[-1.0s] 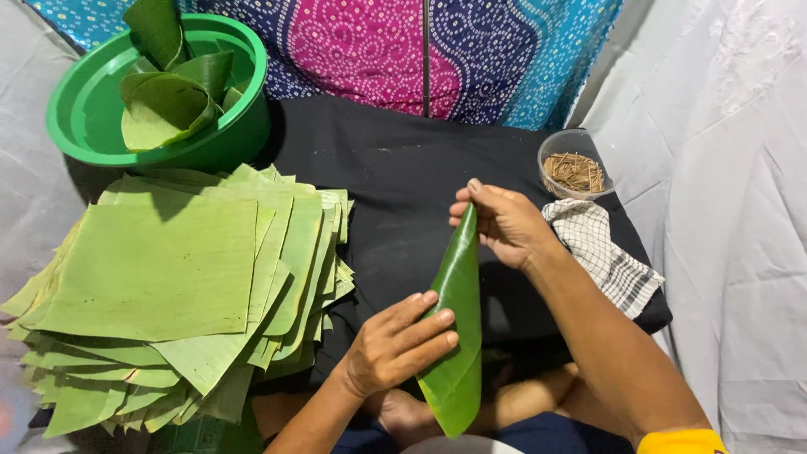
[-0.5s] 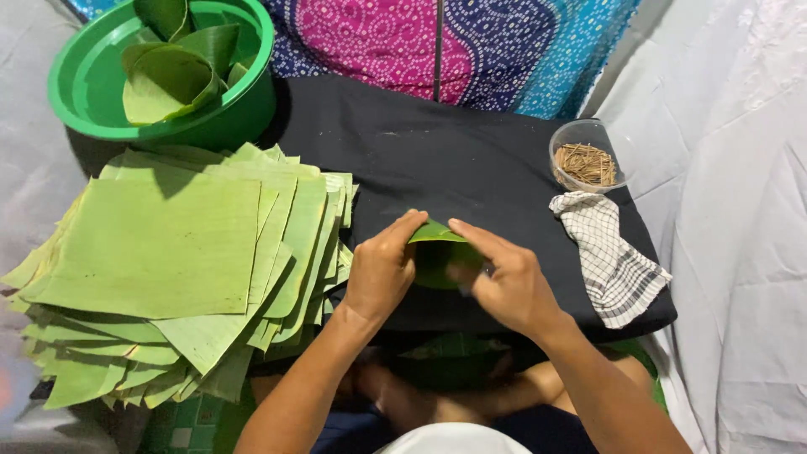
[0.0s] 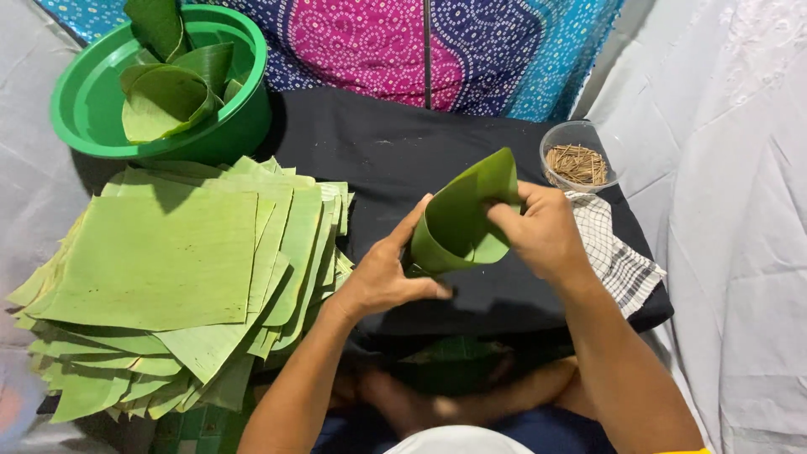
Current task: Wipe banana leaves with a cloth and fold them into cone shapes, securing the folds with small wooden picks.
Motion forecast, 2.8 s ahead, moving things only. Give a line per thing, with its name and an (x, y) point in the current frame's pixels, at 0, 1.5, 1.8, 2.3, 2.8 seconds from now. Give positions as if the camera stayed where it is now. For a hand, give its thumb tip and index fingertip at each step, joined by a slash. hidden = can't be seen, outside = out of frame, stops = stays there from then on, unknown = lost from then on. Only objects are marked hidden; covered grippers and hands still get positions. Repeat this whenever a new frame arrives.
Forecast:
green banana leaf cone: (462, 223) (438, 227) (461, 220) (458, 227) (439, 236)
left hand: (447, 300)/(429, 200) (420, 265)/(419, 242) (446, 287)/(428, 249) (449, 300)/(439, 266) (433, 307)/(442, 288)
right hand: (489, 213)/(479, 200) (474, 226)/(512, 185) (462, 227)/(470, 219) (461, 227)/(471, 217) (457, 238)/(455, 216)

